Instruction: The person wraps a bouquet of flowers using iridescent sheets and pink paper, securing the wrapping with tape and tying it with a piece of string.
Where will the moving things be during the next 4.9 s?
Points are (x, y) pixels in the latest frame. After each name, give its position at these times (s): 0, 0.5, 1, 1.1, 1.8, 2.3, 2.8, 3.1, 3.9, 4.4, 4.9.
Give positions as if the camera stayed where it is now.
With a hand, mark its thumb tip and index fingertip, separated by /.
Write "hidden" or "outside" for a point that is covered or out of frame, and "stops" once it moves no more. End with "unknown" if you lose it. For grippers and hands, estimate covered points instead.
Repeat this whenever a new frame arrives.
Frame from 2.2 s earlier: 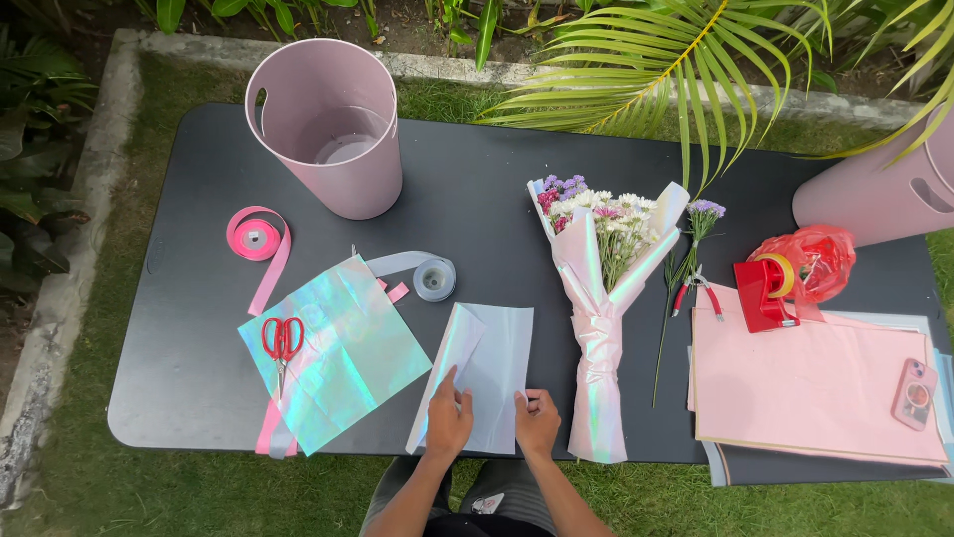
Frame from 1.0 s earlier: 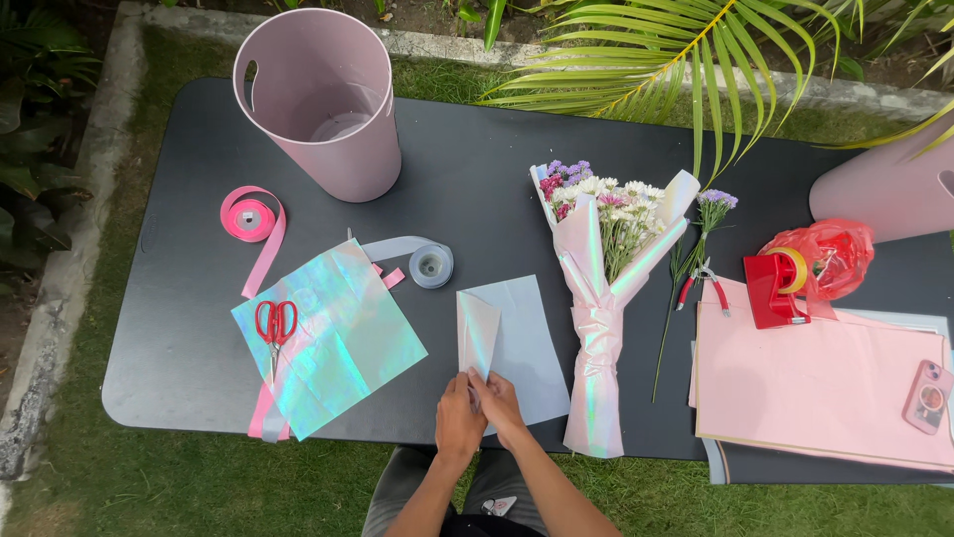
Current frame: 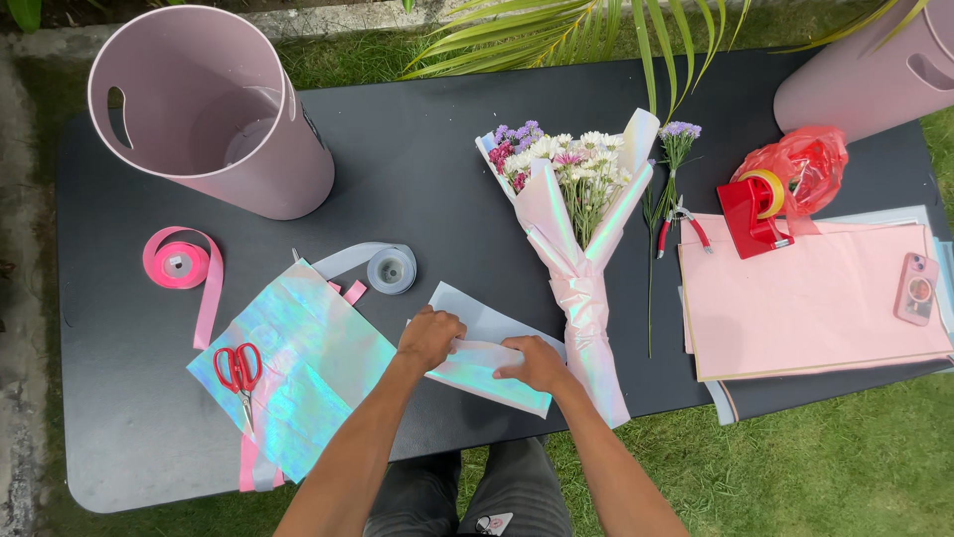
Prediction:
pale iridescent wrapping sheet: (486, 352) (489, 355) (483, 355) (485, 353) (500, 333) (533, 316) (529, 310) (534, 303) (512, 254) (534, 250) (530, 245)
left hand: (450, 349)/(458, 342) (448, 346)/(456, 338) (455, 363)/(416, 345) (469, 374)/(428, 374) (502, 339)/(491, 339) (542, 333)/(529, 330) (549, 323)/(540, 326) (545, 320)/(543, 321) (528, 271)/(532, 277) (548, 270)/(555, 266) (549, 267)/(550, 253)
right hand: (496, 375)/(498, 361) (529, 372)/(516, 367) (492, 411)/(506, 377) (493, 406)/(506, 375) (572, 329)/(604, 303) (562, 307)/(594, 283) (560, 306)/(591, 285) (557, 307)/(587, 285) (567, 305)/(591, 284) (572, 301)/(590, 285) (568, 304)/(583, 293)

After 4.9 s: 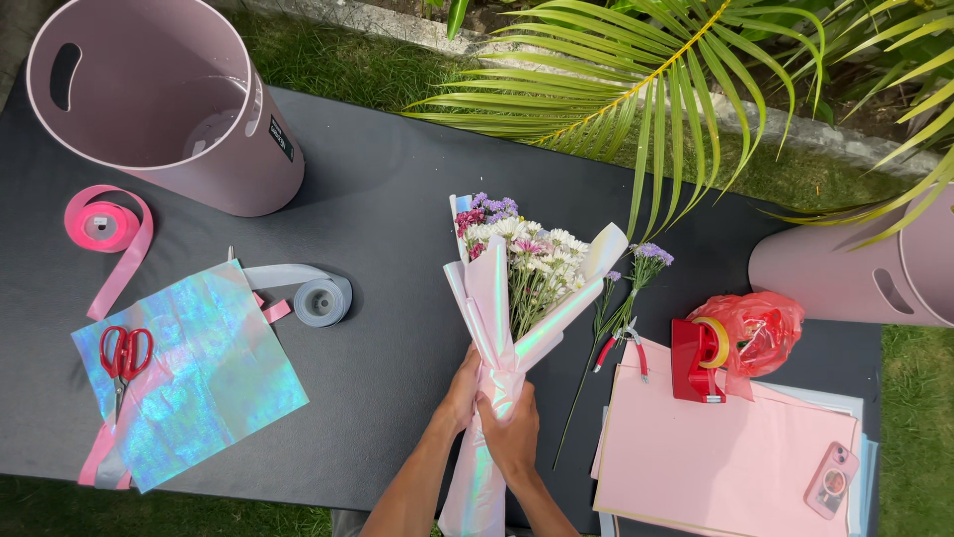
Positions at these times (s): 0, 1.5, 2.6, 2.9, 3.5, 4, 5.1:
left hand: (482, 349)/(491, 331) (484, 389)/(474, 375) (513, 416)/(477, 378) (506, 406)/(479, 378) (512, 405)/(487, 381) (510, 409)/(484, 378) (528, 413)/(506, 386)
right hand: (484, 397)/(505, 388) (514, 383)/(509, 381) (554, 384)/(534, 382) (556, 389)/(536, 385) (711, 370)/(726, 372) (715, 371)/(728, 364) (712, 410)/(707, 415)

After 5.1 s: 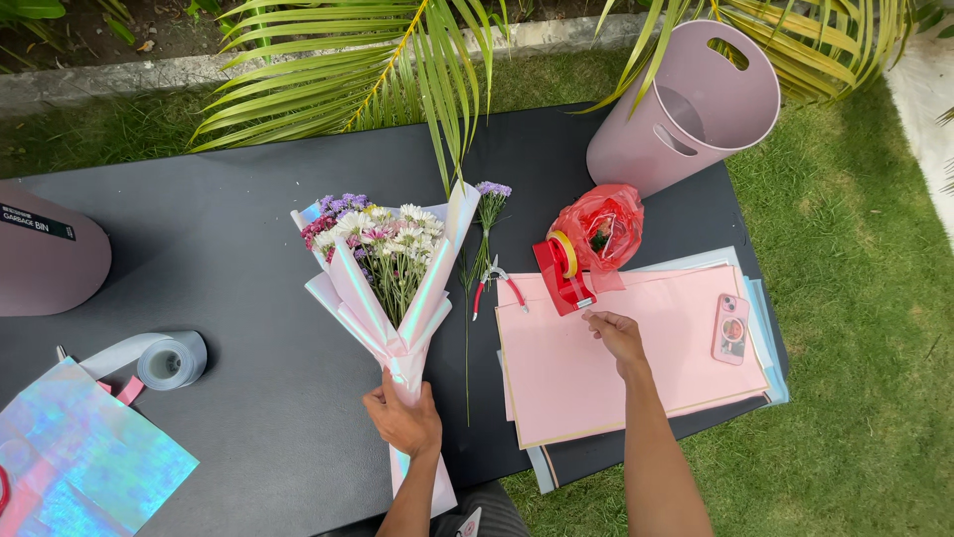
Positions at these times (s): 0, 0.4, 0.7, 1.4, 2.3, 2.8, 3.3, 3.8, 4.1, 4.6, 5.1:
pale iridescent wrapping sheet: (343, 316) (362, 305) (366, 290) (382, 297) (388, 295) (386, 290) (391, 289) (393, 289) (389, 289) (387, 297) (387, 298)
wrapped flower bouquet: (398, 333) (415, 320) (417, 309) (428, 306) (429, 296) (429, 295) (434, 293) (436, 296) (433, 293) (429, 310) (430, 313)
piece of clear tape: (583, 312) (584, 311) (585, 323) hidden hidden hidden hidden hidden (362, 342) (420, 353) (434, 348)
left hand: (421, 385)/(386, 368) (435, 373)/(403, 355) (435, 366)/(404, 347) (445, 359)/(411, 360) (440, 364)/(412, 351) (443, 358)/(407, 359) (448, 359)/(424, 355) (446, 361)/(423, 353) (446, 362)/(415, 350) (443, 370)/(412, 353) (445, 371)/(413, 354)
right hand: (583, 312)/(583, 318) (580, 309)/(581, 311) (582, 323)/(582, 326) (407, 354)/(403, 327) (407, 354)/(407, 324) (406, 354)/(406, 324) (406, 354)/(413, 326) (406, 347)/(407, 332) (371, 347)/(370, 331) (431, 357)/(425, 348) (468, 351)/(468, 344)

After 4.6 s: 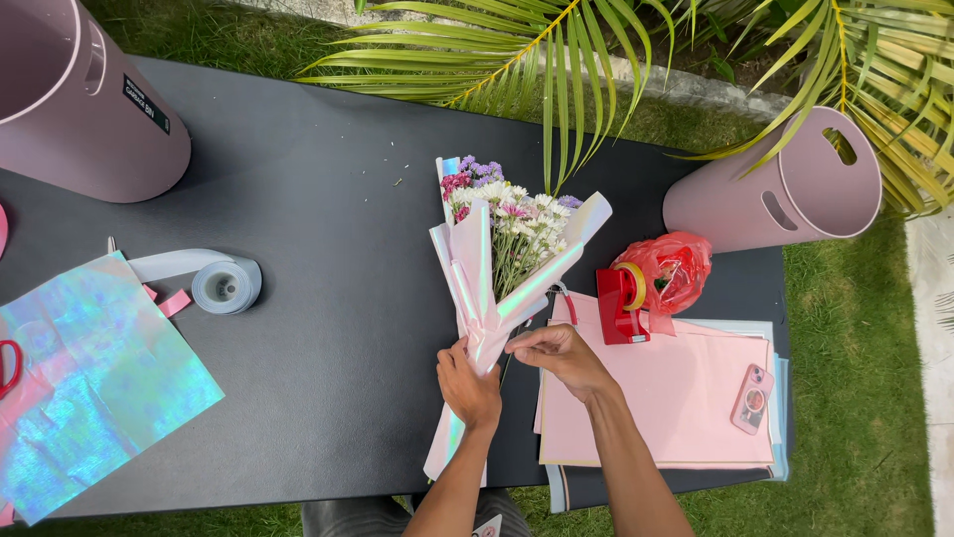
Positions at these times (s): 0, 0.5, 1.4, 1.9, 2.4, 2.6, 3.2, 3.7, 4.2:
pale iridescent wrapping sheet: (450, 280) (450, 282) (451, 282) (446, 282) (448, 294) (444, 301) stops
piece of clear tape: (504, 348) (525, 348) (487, 341) (542, 351) (528, 356) (520, 362) (470, 419) (501, 512) (658, 457)
left hand: (490, 368)/(467, 343) (491, 369)/(467, 344) (492, 367)/(470, 344) (488, 369)/(467, 344) (494, 355)/(447, 339) (462, 351)/(437, 332) (475, 444)/(482, 428) (501, 499)/(498, 510) (659, 467)/(663, 457)
right hand: (513, 355)/(510, 344) (559, 360)/(562, 353) (491, 345)/(486, 335) (544, 368)/(535, 349) (529, 370)/(523, 350) (522, 378)/(511, 358) (476, 422)/(461, 400) outside/(504, 510) (665, 480)/(651, 446)

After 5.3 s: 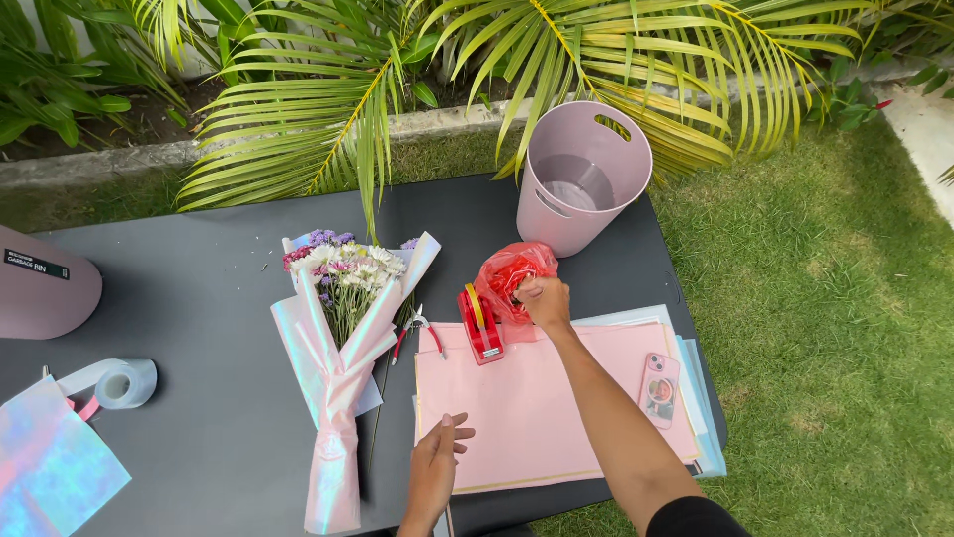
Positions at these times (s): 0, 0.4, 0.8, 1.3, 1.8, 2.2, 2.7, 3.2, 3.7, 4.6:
piece of clear tape: (517, 294) (523, 289) (534, 337) (543, 370) (530, 381) (547, 375) (528, 364) (531, 359) (540, 348) (514, 298)
left hand: (446, 418)/(470, 416) (485, 395)/(490, 384) (536, 357)/(535, 332) (546, 384)/(550, 372) (526, 387)/(532, 398) (510, 385)/(519, 399) (520, 372)/(526, 369) (532, 371)/(538, 378) (528, 370)/(540, 349) (460, 402)/(470, 385)
right hand: (513, 290)/(516, 292) (530, 298)/(528, 291) (543, 343)/(549, 327) (566, 368)/(568, 349) (564, 390)/(563, 370) (564, 370)/(573, 356) (536, 359)/(527, 363) (535, 371)/(528, 357) (548, 354)/(541, 343) (511, 296)/(518, 296)

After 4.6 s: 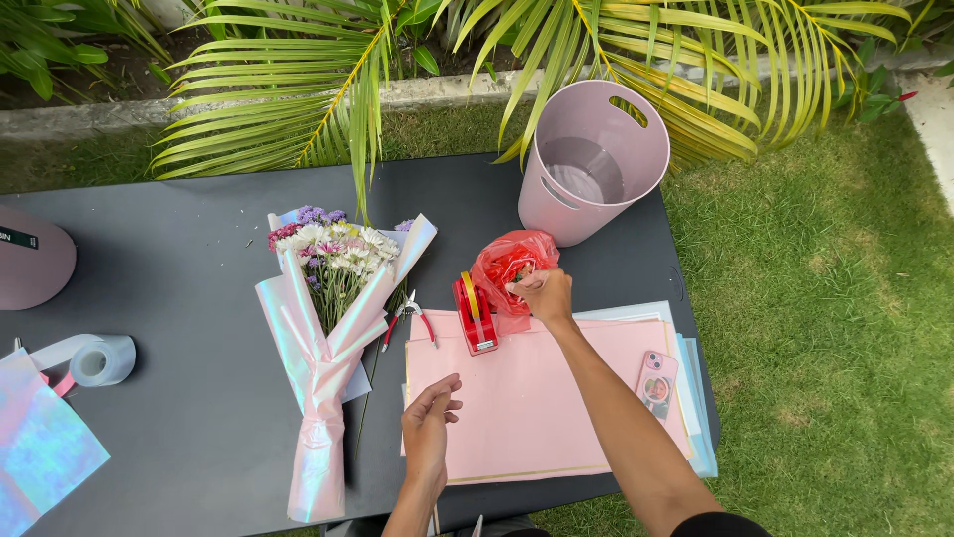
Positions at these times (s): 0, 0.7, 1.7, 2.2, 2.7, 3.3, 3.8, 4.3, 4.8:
piece of clear tape: (508, 286) (506, 294) (472, 381) (483, 394) (499, 393) (493, 400) (510, 401) (523, 404) (505, 368)
left hand: (446, 395)/(458, 377) (477, 371)/(480, 348) (458, 395)/(468, 394) (472, 405)/(480, 397) (487, 407)/(494, 401) (484, 396)/(494, 399) (505, 405)/(518, 405) (500, 415)/(521, 409) (505, 365)/(520, 395)
right hand: (505, 284)/(513, 284) (506, 311)/(501, 294) (500, 389)/(495, 372) (516, 403)/(509, 389) (528, 406)/(525, 387) (519, 409)/(523, 390) (521, 403)/(514, 404) (525, 406)/(510, 411) (523, 386)/(509, 370)

